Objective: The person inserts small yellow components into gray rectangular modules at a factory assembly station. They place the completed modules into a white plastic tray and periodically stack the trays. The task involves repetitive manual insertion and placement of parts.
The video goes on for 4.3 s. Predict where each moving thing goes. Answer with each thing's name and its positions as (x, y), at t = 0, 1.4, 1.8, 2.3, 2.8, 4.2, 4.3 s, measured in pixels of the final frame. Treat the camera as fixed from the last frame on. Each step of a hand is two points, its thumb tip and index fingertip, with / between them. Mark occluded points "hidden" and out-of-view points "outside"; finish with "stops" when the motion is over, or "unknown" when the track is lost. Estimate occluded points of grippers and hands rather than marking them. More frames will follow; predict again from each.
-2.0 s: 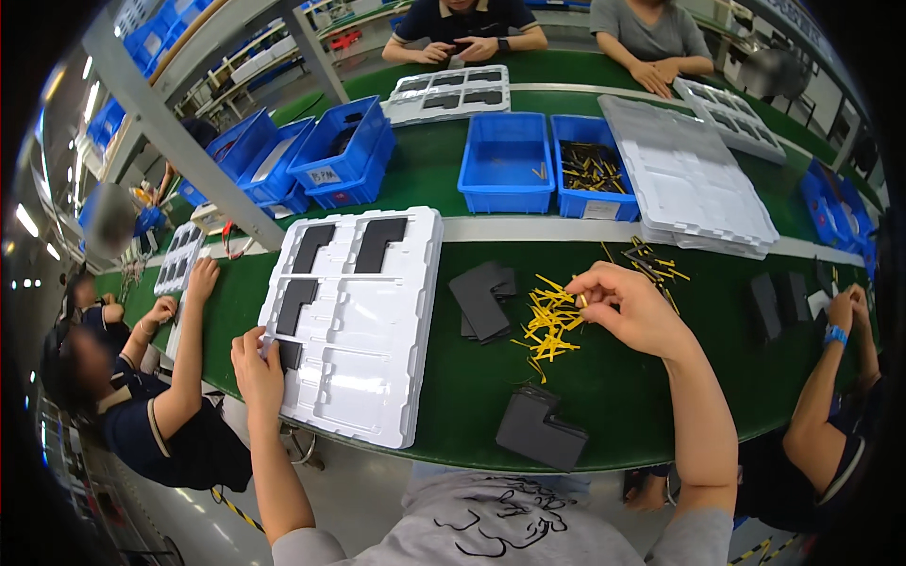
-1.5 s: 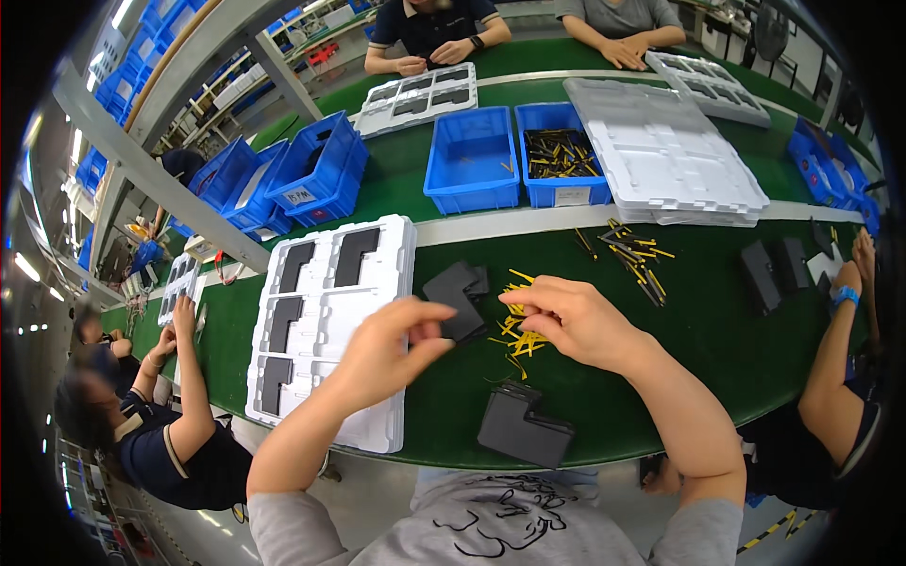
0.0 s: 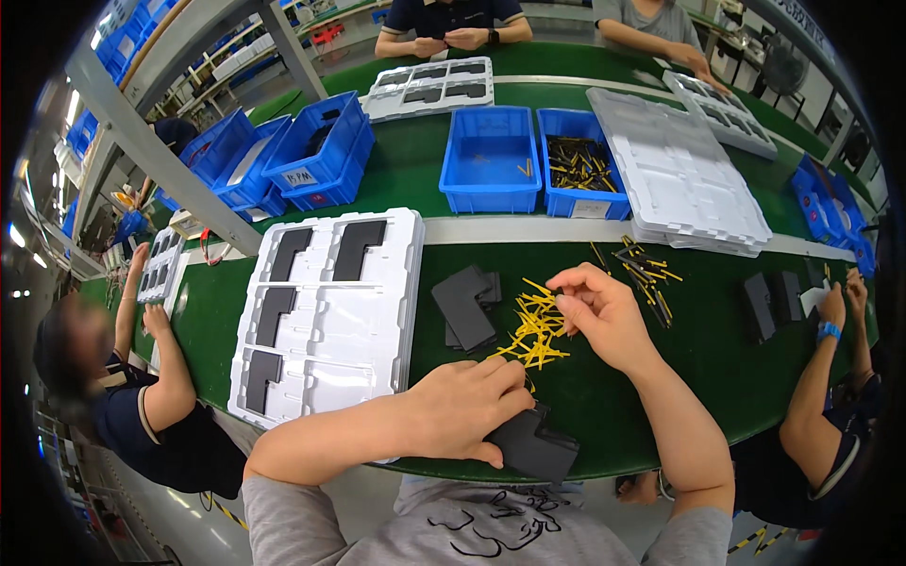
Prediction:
gray L-shaped module: (532, 447) (529, 346) (515, 339) (502, 339) (340, 314) stops
small black strip with yellow backing: (556, 291) (535, 308) (529, 292) hidden hidden hidden hidden
small black strip with yellow backing: hidden hidden hidden hidden (657, 315) (571, 333) (571, 334)
left hand: (500, 453)/(526, 403) (519, 331)/(516, 316) (502, 307)/(511, 275) (486, 299)/(502, 264) (342, 286)/(335, 280) (553, 355)/(541, 340) (550, 351)/(538, 338)
right hand: (563, 304)/(552, 284) (539, 313)/(540, 316) (544, 312)/(529, 300) (574, 311)/(575, 295) (659, 317)/(666, 311) (591, 329)/(585, 325) (584, 332)/(581, 329)

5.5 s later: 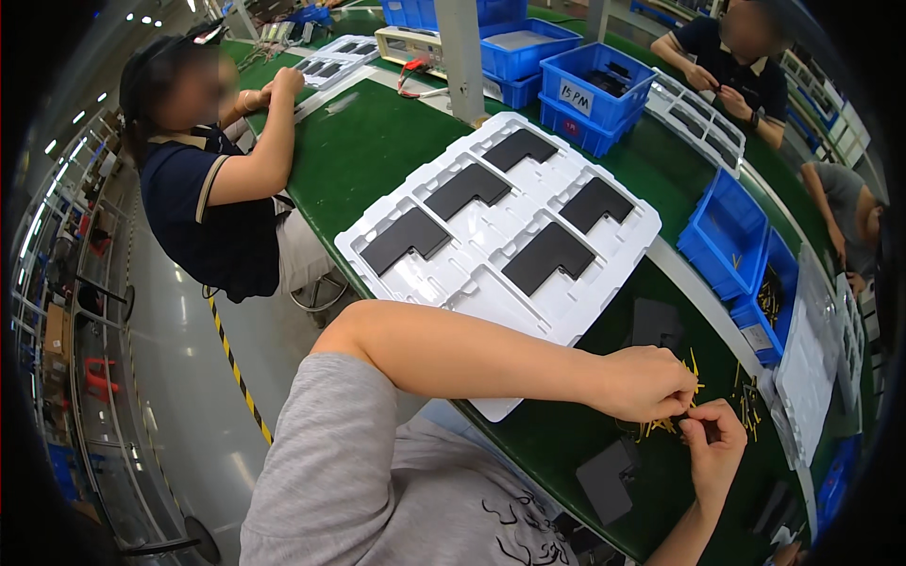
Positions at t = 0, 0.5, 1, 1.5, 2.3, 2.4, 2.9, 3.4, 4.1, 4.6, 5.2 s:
gray L-shaped module: (604, 483) (604, 483) (604, 483) (604, 483) (669, 417) (671, 419) (666, 414) (668, 412) (665, 392) (500, 305) (481, 323)
small black strip with yellow backing: (685, 415) (686, 411) (708, 425) (719, 394) (697, 386) (696, 384) (690, 386) (698, 381) hidden hidden hidden
small black strip with yellow backing: hidden hidden hidden hidden hidden hidden hidden hidden hidden (711, 418) (706, 398)
left hand: (674, 410)/(668, 406) (669, 410)/(661, 404) (660, 408)/(652, 399) (566, 473)/(631, 444) (673, 397)/(672, 386) (673, 398)/(670, 386) (672, 402)/(669, 388) (676, 385)/(688, 366) (678, 360)/(700, 340) (517, 281)/(520, 269) (502, 296)/(496, 261)
right hand: (682, 424)/(690, 418) (682, 423)/(692, 414) (721, 411)/(726, 407) (716, 401)/(718, 385) (700, 399)/(701, 390) (696, 398)/(697, 390) (688, 399)/(691, 391) (693, 399)/(692, 388) (717, 419)/(724, 410) (717, 423)/(722, 424) (709, 410)/(710, 399)

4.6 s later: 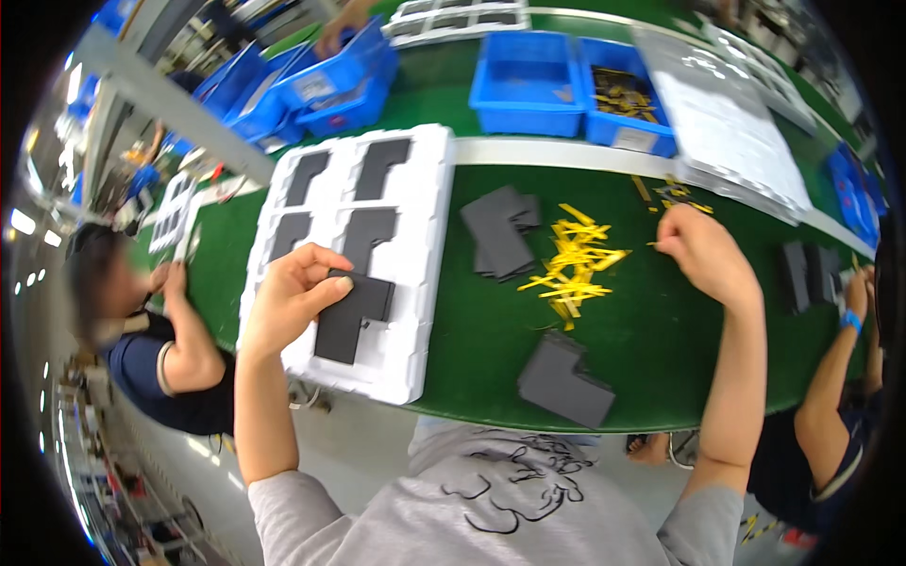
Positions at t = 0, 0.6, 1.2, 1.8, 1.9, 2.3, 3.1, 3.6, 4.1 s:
gray L-shaped module: (347, 311) (349, 335) (348, 316) stops
gray L-shaped module: (562, 382) (562, 382) (562, 382) (562, 382) (562, 382) (571, 377) (568, 289) (568, 290) (555, 288)
small black strip with yellow backing: (654, 245) (617, 236) (571, 276) (618, 224) (614, 222) (603, 231) (573, 242) (577, 243) hidden
left hand: (347, 283)/(345, 272) (350, 301)/(324, 281) (548, 280)/(550, 273) (545, 348)/(565, 291) (528, 393)/(569, 324) (534, 381)/(561, 339) (559, 274)/(549, 255) (559, 272)/(554, 244) (547, 248)/(556, 216)
right hand: (664, 245)/(672, 242) (630, 244)/(622, 234) (586, 281)/(588, 274) (620, 231)/(613, 219) (618, 231)/(608, 215) (607, 243)/(598, 224) (582, 255)/(577, 246) (586, 248)/(579, 253) (590, 256)/(575, 243)

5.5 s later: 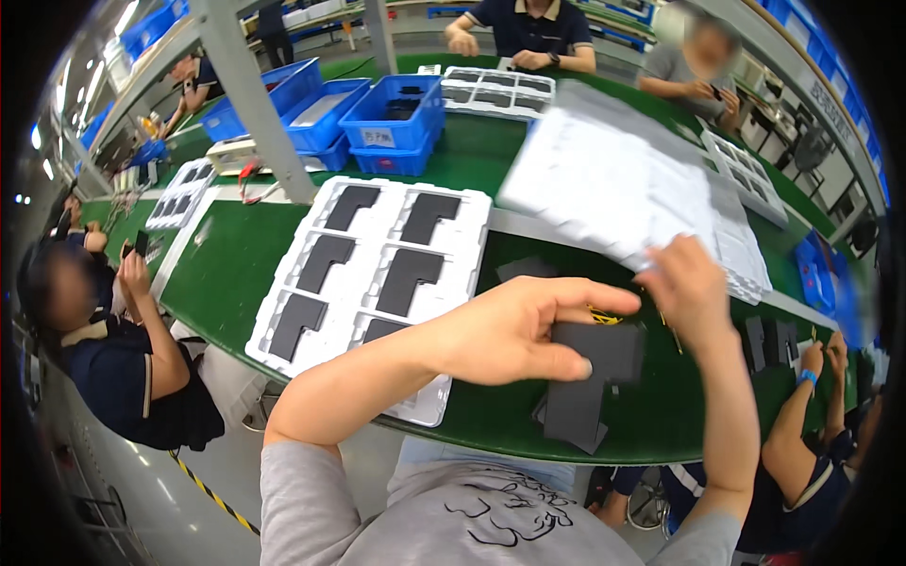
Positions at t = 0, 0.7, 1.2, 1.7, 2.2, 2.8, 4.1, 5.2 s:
gray L-shaped module: (583, 375) (333, 213) (372, 195) (361, 195) (360, 196) stops
gray L-shaped module: (589, 437) (589, 437) (589, 437) (589, 437) (589, 437) (579, 411) (581, 346) (592, 330)
white plastic tray: (609, 177) (377, 291) (388, 297) (386, 282) stops
small black strip with yellow backing: hidden hidden hidden hidden (634, 301) (571, 354) (587, 332) (612, 300)
left hand: (579, 376)/(622, 306) (324, 196)/(321, 186) (365, 190)/(357, 187) (354, 211)/(354, 195) (366, 196)/(366, 186) (532, 432)/(573, 378) (575, 327)/(573, 324) (574, 328)/(579, 302)
right hand: (651, 281)/(659, 261) (393, 417)/(377, 367) (436, 375)/(420, 320) (446, 363)/(427, 310) (639, 309)/(640, 299) (587, 358)/(584, 355) (598, 339)/(594, 329) (613, 305)/(610, 287)

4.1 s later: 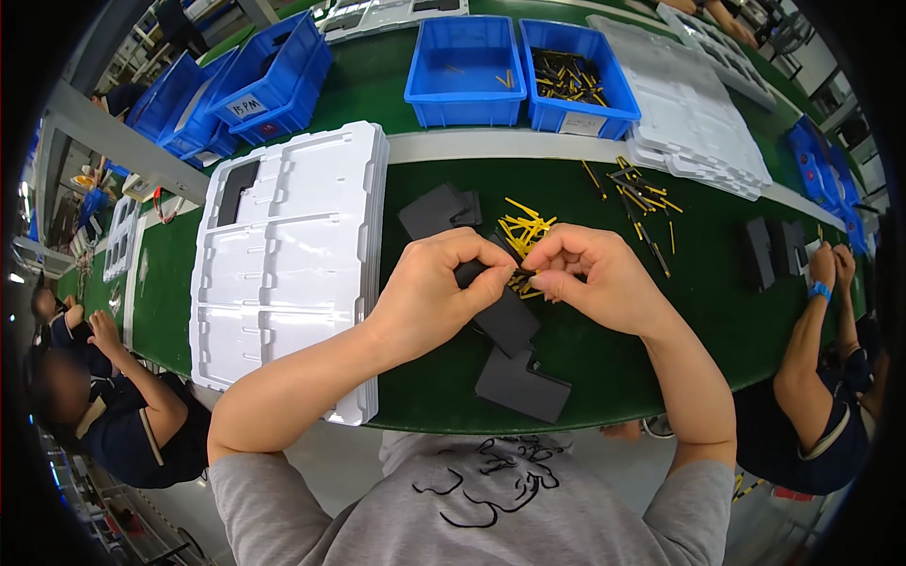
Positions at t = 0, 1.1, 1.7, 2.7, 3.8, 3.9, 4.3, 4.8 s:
gray L-shaped module: (500, 311) (511, 286) (511, 287) (505, 293) (329, 164) (325, 166) (315, 168) (304, 175)
small black strip with yellow backing: (522, 273) (545, 228) (517, 239) (521, 236) hidden hidden hidden hidden
small black strip with yellow backing: hidden hidden hidden hidden hidden (633, 234) (630, 247) (567, 250)
left hand: (502, 273)/(501, 267) (500, 275)/(502, 236) (507, 280)/(496, 258) (491, 261)/(502, 215) (323, 147)/(312, 145) (324, 144)/(314, 144) (319, 127)/(306, 134) (509, 254)/(499, 262)
right hand: (541, 279)/(531, 268) (548, 235)/(541, 210) (527, 253)/(522, 240) (535, 262)/(523, 239) (654, 244)/(656, 243) (649, 245)/(654, 245) (628, 231)/(633, 231) (570, 261)/(556, 237)

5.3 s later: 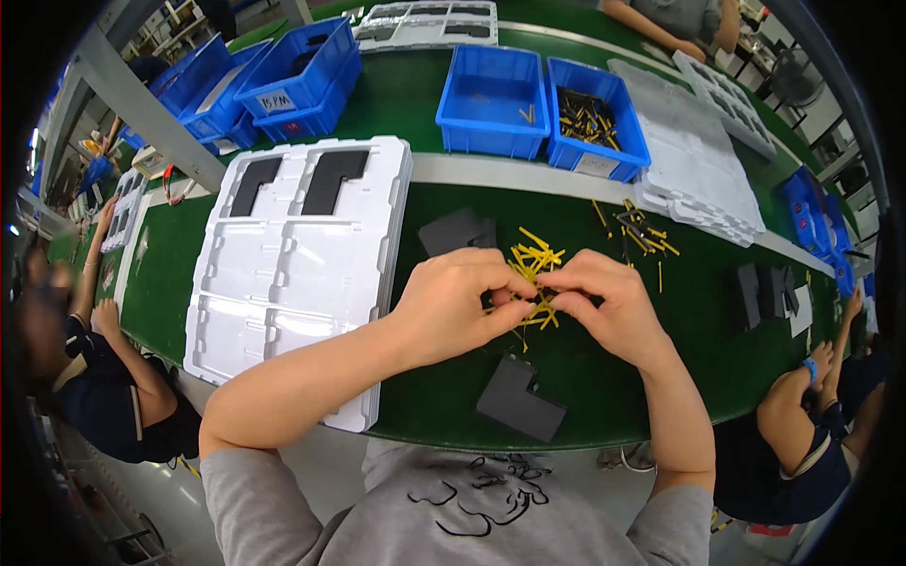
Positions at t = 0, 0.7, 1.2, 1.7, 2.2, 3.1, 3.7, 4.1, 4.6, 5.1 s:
gray L-shaped module: (517, 400) (517, 400) (517, 400) (541, 368) (537, 386) stops
gray L-shaped module: (449, 232) (449, 232) (449, 232) (449, 232) (449, 232) (476, 272) (212, 246) (204, 249) (252, 253) (203, 349)
gray L-shaped module: hidden hidden hidden hidden hidden hidden (234, 248) (229, 242) (314, 257) (314, 257)
gray L-shaped module: hidden hidden hidden hidden hidden hidden (205, 291) (200, 269) (162, 321) (162, 321)
small black strip with yellow backing: (541, 293) (576, 266) (574, 258) (560, 263) (556, 272) (561, 275) (570, 254) (584, 251) (590, 253) (519, 252)
left hand: (519, 306)/(523, 294) (517, 310)/(514, 301) (489, 412)/(522, 358) (521, 370)/(527, 335) (464, 312)/(483, 208) (451, 299)/(500, 210) (218, 291)/(240, 201) (202, 279)/(230, 200) (260, 277)/(306, 194) (206, 373)/(229, 316)
right hand: (558, 301)/(550, 285) (575, 276)/(577, 262) (581, 267)/(574, 251) (565, 276)/(560, 260) (564, 281)/(560, 269) (572, 280)/(567, 270) (575, 262)/(575, 254) (586, 258)/(588, 249) (592, 260)/(594, 252) (526, 267)/(517, 245)

